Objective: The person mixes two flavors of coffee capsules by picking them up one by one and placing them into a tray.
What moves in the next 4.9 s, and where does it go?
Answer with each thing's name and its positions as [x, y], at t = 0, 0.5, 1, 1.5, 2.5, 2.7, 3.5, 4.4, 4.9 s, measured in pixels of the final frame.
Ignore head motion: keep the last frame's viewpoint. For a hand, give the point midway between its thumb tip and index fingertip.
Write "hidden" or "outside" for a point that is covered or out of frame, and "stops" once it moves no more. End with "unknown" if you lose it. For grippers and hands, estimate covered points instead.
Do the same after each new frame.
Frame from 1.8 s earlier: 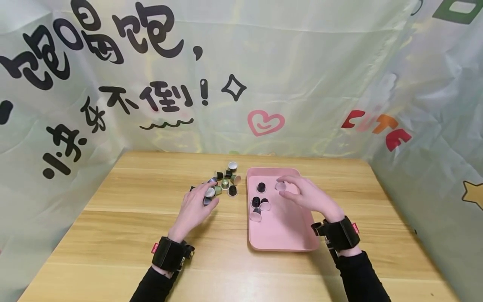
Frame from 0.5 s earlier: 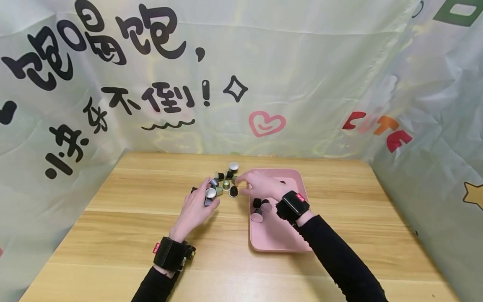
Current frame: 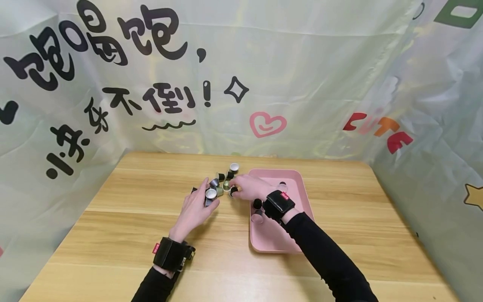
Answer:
black coffee capsule: [234, 191] [233, 191] [232, 193] [232, 194] [235, 186] [238, 184] [255, 177] [269, 175] [270, 178]
right hand: [234, 192] [232, 194] [236, 197] [236, 196] [237, 188] [240, 186] [256, 178] [272, 177] [273, 181]

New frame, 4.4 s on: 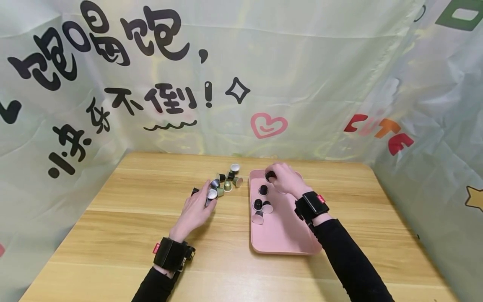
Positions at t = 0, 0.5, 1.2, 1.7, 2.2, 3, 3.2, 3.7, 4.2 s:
left hand: [215, 191] [215, 191] [215, 191] [215, 191] [215, 191] [216, 195] [214, 197] [215, 206] [214, 208]
right hand: [273, 178] [274, 181] [276, 182] [277, 182] [279, 183] [280, 179] [282, 181] [296, 186] [307, 192]

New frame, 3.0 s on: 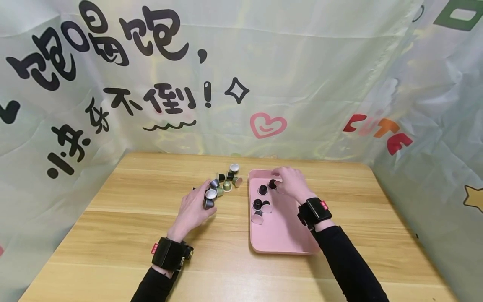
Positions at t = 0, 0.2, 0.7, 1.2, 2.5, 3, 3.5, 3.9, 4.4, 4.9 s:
left hand: [215, 195] [214, 197] [215, 206] [213, 208] [212, 209] [212, 210] [216, 215] [217, 216] [224, 213] [244, 215]
right hand: [279, 179] [281, 180] [295, 185] [306, 192] [314, 195] stops

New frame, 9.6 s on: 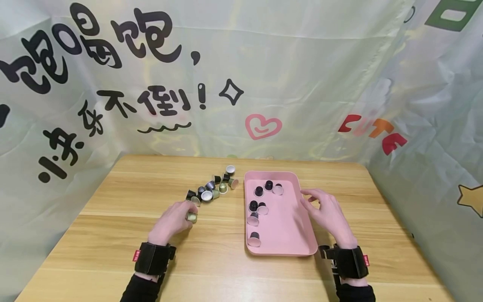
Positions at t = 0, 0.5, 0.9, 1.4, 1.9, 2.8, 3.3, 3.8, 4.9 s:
metallic green coffee capsule: [192, 217] [192, 214] [196, 207] [207, 201] [225, 193] [247, 178] [253, 176] [256, 179] [251, 185]
left hand: [196, 223] [199, 217] [204, 212] [216, 204] [234, 195] [255, 180] [260, 179] [261, 182] [250, 178]

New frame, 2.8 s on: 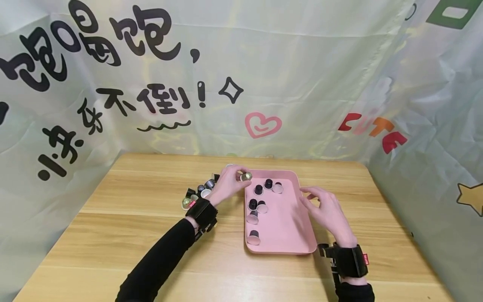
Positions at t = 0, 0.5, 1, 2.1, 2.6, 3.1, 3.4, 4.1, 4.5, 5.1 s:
left hand: [254, 179] [259, 178] [260, 181] [250, 177] [234, 183] [223, 189] [221, 192] [214, 190] stops
right hand: [306, 195] [305, 195] [306, 195] [304, 193] [284, 184] [260, 174] [249, 170] [235, 166] [231, 166] [231, 175]

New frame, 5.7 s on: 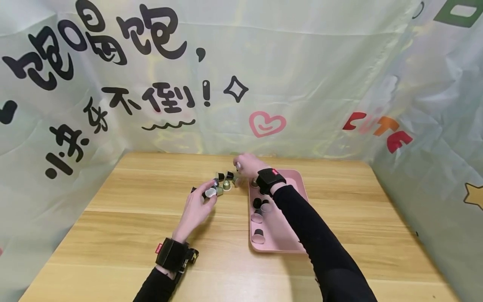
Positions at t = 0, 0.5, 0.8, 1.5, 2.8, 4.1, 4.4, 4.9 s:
dark capsule with silver lid: [239, 166] [247, 165] [256, 167] [276, 172] [288, 189] [291, 194] [291, 194] hidden
right hand: [241, 168] [247, 169] [254, 172] [279, 177] [295, 192] [283, 182] [278, 180] [260, 179]

